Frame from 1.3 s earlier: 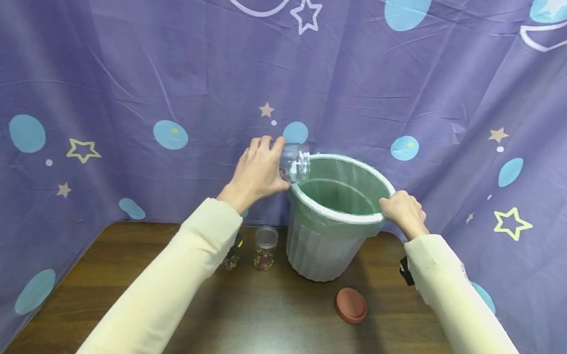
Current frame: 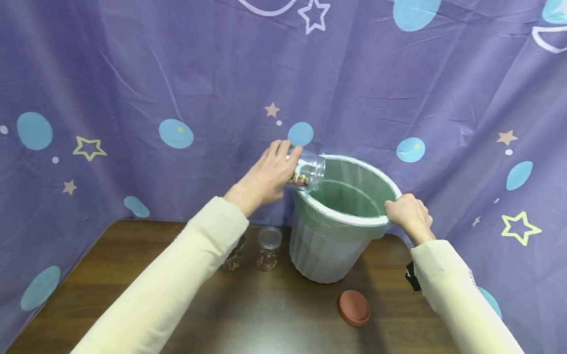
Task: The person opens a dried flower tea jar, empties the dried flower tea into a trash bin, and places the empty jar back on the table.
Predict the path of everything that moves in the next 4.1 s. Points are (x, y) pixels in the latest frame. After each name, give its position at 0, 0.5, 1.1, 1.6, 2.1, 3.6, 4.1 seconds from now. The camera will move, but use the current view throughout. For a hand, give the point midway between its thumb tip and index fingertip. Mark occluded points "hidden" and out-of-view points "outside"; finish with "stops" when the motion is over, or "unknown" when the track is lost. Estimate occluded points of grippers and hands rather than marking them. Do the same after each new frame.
large clear open jar: (302, 169) (311, 172) (315, 173) (320, 175) (322, 177) (309, 172) (306, 168)
left hand: (282, 167) (294, 166) (301, 166) (311, 165) (315, 166) (293, 170) (293, 164)

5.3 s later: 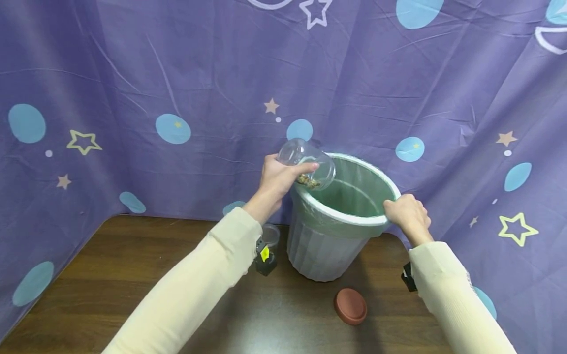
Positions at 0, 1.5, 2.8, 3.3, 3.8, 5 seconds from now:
large clear open jar: (307, 164) (318, 168) (329, 178) (326, 175) (328, 178) (320, 167)
left hand: (298, 160) (309, 158) (325, 174) (320, 166) (320, 166) (310, 158)

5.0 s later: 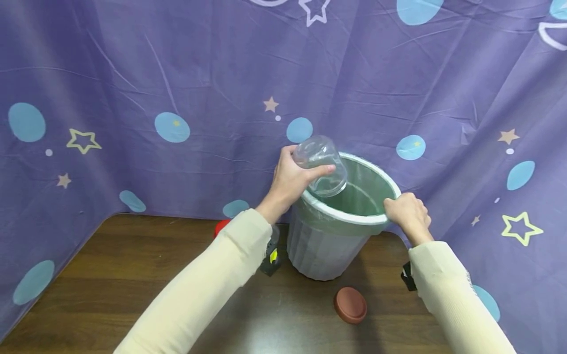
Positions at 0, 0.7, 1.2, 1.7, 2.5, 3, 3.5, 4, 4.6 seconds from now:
large clear open jar: (320, 166) (311, 168) (308, 169) (303, 172) (295, 172) (287, 178) (282, 184) (280, 188) (279, 199)
left hand: (309, 157) (297, 160) (294, 160) (289, 167) (283, 169) (279, 174) (275, 183) (275, 185) (275, 196)

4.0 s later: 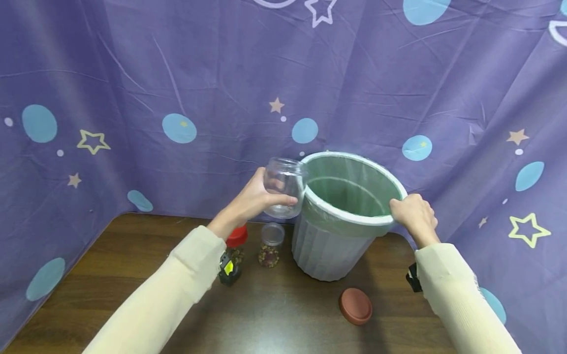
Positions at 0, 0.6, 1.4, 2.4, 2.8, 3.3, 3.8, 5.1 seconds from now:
large clear open jar: (285, 189) (285, 199) (286, 221) (284, 254) (284, 265) (284, 280) (285, 285) (281, 291)
left hand: (280, 186) (281, 196) (282, 217) (280, 253) (279, 266) (280, 281) (281, 287) (275, 293)

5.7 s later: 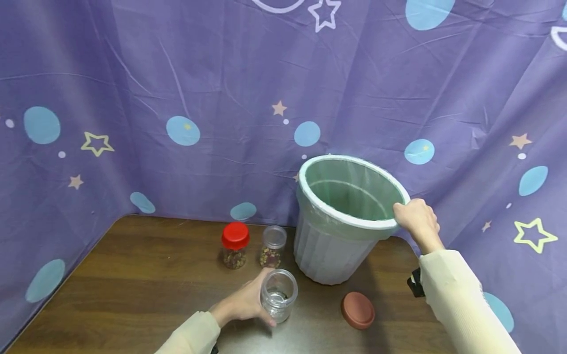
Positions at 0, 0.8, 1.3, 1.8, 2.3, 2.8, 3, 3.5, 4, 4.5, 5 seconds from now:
left hand: (271, 299) (270, 299) (271, 297) (270, 294) (261, 273) (250, 263) (247, 260) (246, 256) (248, 257) (253, 248) (262, 243)
right hand: (398, 213) (396, 214) (394, 214) (392, 207) (403, 204) (406, 218) (392, 233) (367, 256) (353, 269) (329, 273) (315, 266)

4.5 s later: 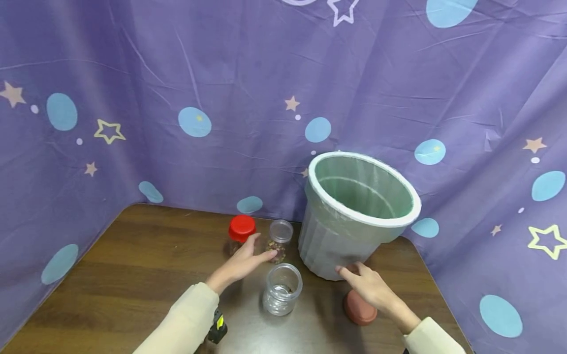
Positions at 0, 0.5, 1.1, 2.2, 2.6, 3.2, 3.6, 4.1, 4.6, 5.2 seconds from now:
small flower tea jar with clear lid: (278, 242) (278, 242) (279, 242) (277, 244) (278, 244) (280, 239) (287, 235) (290, 232) (294, 252) (290, 260)
left hand: (260, 242) (269, 237) (273, 235) (270, 245) (271, 249) (273, 242) (280, 238) (281, 236) (284, 255) (280, 264)
right hand: (335, 269) (322, 262) (317, 264) (309, 266) (306, 263) (302, 255) (302, 249) (302, 243) (296, 237) (292, 247)

